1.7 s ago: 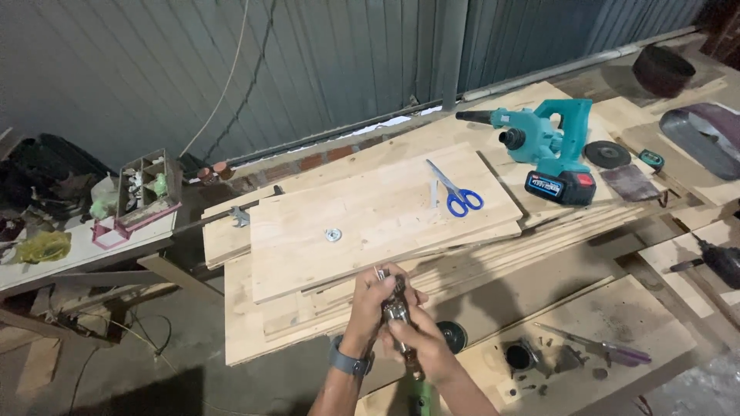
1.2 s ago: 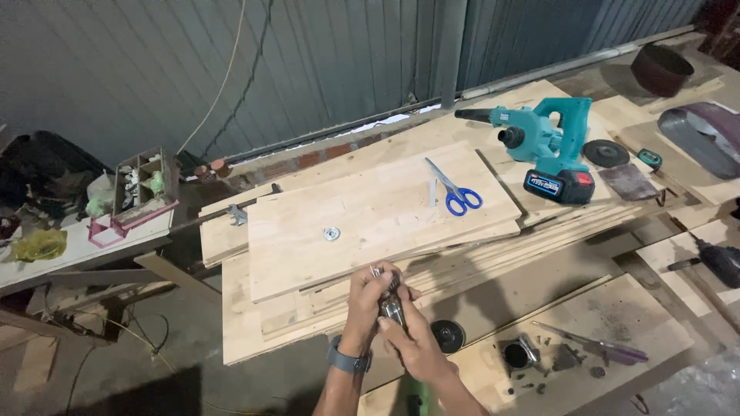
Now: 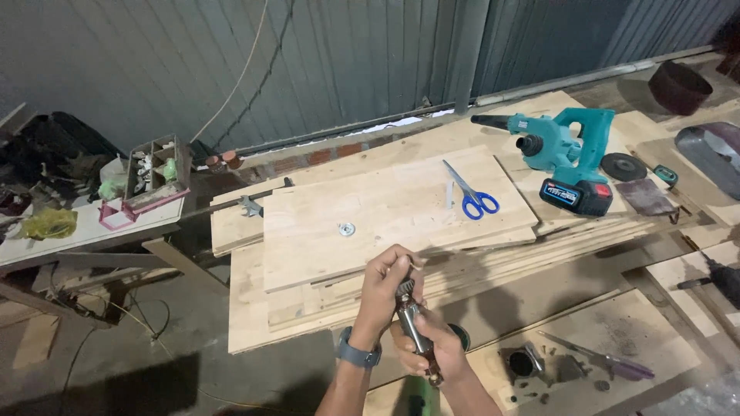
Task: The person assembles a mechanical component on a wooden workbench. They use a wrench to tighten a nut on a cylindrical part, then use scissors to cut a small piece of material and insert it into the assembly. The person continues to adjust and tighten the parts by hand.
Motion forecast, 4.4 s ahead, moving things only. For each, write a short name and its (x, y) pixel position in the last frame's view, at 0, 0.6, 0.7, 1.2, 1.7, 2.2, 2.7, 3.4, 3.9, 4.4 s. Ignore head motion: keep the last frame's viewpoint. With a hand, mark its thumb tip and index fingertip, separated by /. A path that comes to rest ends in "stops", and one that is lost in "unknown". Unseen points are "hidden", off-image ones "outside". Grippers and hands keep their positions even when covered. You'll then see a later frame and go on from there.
cylindrical metal motor armature: (414, 326) (401, 327) (400, 326) (399, 327) (409, 327) (435, 299) (398, 207) stops
round gray metal gear: (405, 289) (390, 291) (389, 290) (386, 289) (361, 249) (365, 234) (369, 223) stops
blue-handled scissors: (468, 192) (468, 192) (468, 192) (468, 192) (468, 192) (468, 192) (468, 192) (466, 189) (472, 190) (523, 223)
left hand: (410, 257)/(422, 268) (393, 263)/(402, 277) (390, 263)/(400, 276) (381, 260)/(393, 271) (340, 222)/(365, 234) (384, 217)/(379, 220) (325, 204)/(334, 199) (408, 209)/(408, 203) (438, 191)/(440, 188) (437, 188)/(437, 187)
right hand: (416, 317)/(403, 321) (400, 318)/(384, 318) (400, 319)/(382, 319) (404, 318)/(397, 337) (416, 322)/(391, 319) (431, 294)/(425, 285) (393, 213)/(406, 201) (466, 205)/(476, 187) (464, 211)/(474, 196) (499, 249)/(500, 239)

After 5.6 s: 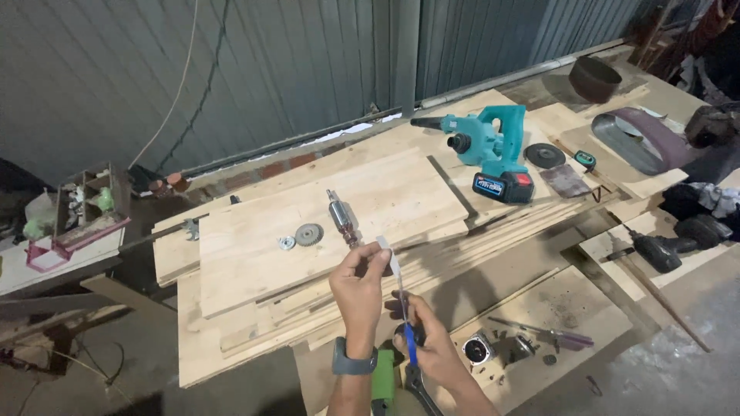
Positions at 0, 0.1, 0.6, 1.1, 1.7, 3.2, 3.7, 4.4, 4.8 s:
blue-handled scissors: (407, 324) (405, 325) (395, 336) (384, 333) (380, 324) (396, 278) (398, 266) stops
thin whitish strip: (387, 252) (389, 256) (376, 267) (364, 267) (359, 265) (379, 240) hidden hidden hidden
left hand: (385, 250)/(385, 249) (385, 256)/(386, 253) (371, 266)/(373, 270) (359, 267)/(365, 271) (355, 262)/(360, 271) (376, 250)/(369, 260) (381, 235)/(380, 231) (382, 232)/(401, 231) (382, 232)/(402, 231)
right hand: (393, 335)/(391, 299) (391, 333)/(389, 307) (384, 344)/(379, 315) (375, 347)/(368, 319) (373, 345)/(367, 309) (388, 292)/(381, 282) (390, 280)/(392, 285) (389, 272)/(393, 284) (389, 274)/(388, 278)

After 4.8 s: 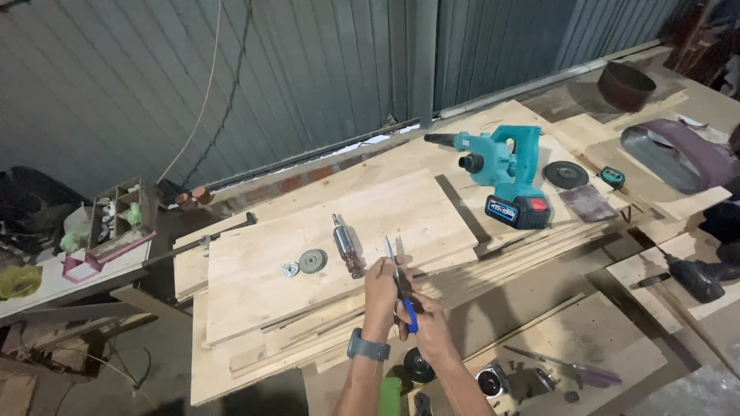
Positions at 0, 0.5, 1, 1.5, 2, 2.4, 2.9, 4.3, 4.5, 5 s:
blue-handled scissors: (402, 294) (405, 284) (402, 278) (423, 273) (424, 271) (424, 273) (421, 274) (405, 270) (401, 271) (402, 241)
thin whitish strip: hidden hidden hidden (403, 236) (403, 248) (403, 249) (399, 254) (407, 244) (407, 244) hidden
left hand: (387, 260)/(409, 259) (393, 256)/(408, 259) (377, 239)/(371, 240) (401, 239)/(402, 244) (400, 254)/(402, 254) (400, 257)/(401, 256) (397, 253)/(399, 251) (377, 253)/(381, 248) (373, 249)/(380, 251) (361, 234)/(365, 231)
right hand: (394, 304)/(393, 308) (395, 291)/(395, 303) (389, 290)/(394, 303) (408, 283)/(417, 285) (409, 279)/(419, 282) (410, 281)/(423, 291) (410, 290)/(417, 288) (394, 278)/(402, 287) (391, 278)/(400, 291) (397, 263)/(409, 238)

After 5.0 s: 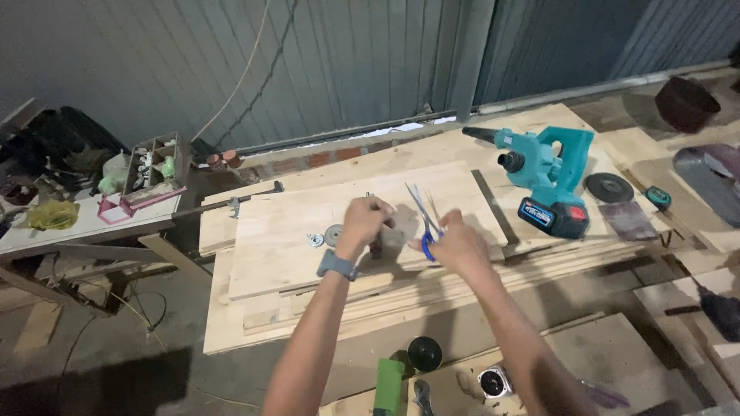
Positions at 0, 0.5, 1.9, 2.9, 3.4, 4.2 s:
cylindrical metal motor armature: (373, 229) (373, 229) (377, 247) (386, 258) (378, 237) (366, 215)
blue-handled scissors: (430, 228) (416, 212) stops
left hand: (389, 215)/(393, 213) (323, 224)/(327, 227) (350, 203)/(352, 204) (353, 219)/(356, 217) (352, 219)/(355, 211) (351, 194)/(349, 188)
right hand: (422, 249)/(437, 226) (420, 232)/(425, 224) (370, 232)/(359, 212) (378, 245)/(374, 229) (379, 240)/(366, 219) (368, 216)/(359, 206)

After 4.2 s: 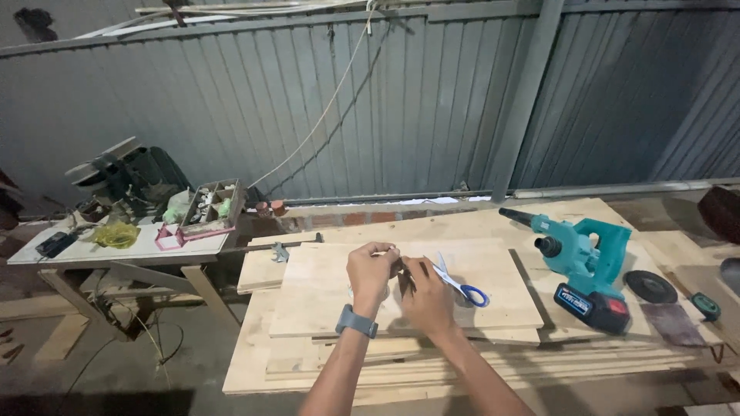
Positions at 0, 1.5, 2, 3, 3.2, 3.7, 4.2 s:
cylindrical metal motor armature: (408, 275) (390, 266) (391, 266) (386, 268) (398, 267) (409, 271) (394, 276)
round gray metal gear: (378, 289) (378, 289) (378, 289) (378, 289) (378, 289) (375, 256) (378, 267)
left hand: (396, 254)/(394, 248) (380, 250)/(380, 248) (381, 247)/(378, 246) (371, 253)/(365, 241) (368, 269)/(363, 255) (375, 248)/(381, 245) (376, 252)/(383, 248)
right hand: (410, 276)/(402, 265) (397, 262)/(391, 260) (398, 265)/(393, 258) (386, 268)/(385, 266) (391, 264)/(396, 264) (405, 270)/(409, 271) (397, 277)/(403, 278)

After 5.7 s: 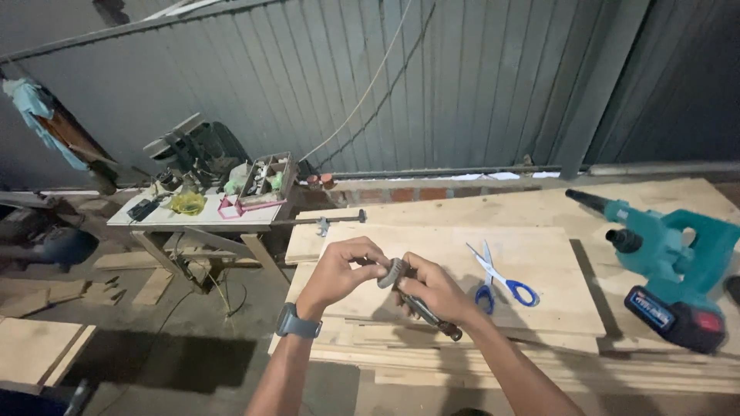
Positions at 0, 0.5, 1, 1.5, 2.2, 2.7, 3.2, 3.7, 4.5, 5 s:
cylindrical metal motor armature: (421, 307) (419, 309) (408, 309) (411, 315) (410, 271) (433, 276) (432, 270) hidden hidden hidden
round gray metal gear: (391, 273) (388, 272) (385, 268) (388, 274) (402, 248) (425, 249) stops
left hand: (389, 272)/(391, 261) (388, 267)/(386, 266) (382, 249)/(388, 258) (382, 262)/(383, 263) (403, 246)/(408, 219) (440, 256)/(431, 236) (437, 249)/(430, 234) (438, 254)/(426, 240) (442, 256)/(429, 240) (445, 256)/(430, 236)
right hand: (396, 281)/(395, 287) (396, 280)/(390, 286) (386, 277)/(379, 279) (389, 282)/(382, 289) (402, 253)/(402, 256) (421, 260)/(421, 258) (427, 258)/(420, 256) (410, 258)/(418, 227) (417, 256)/(432, 239) (418, 255)/(431, 235)

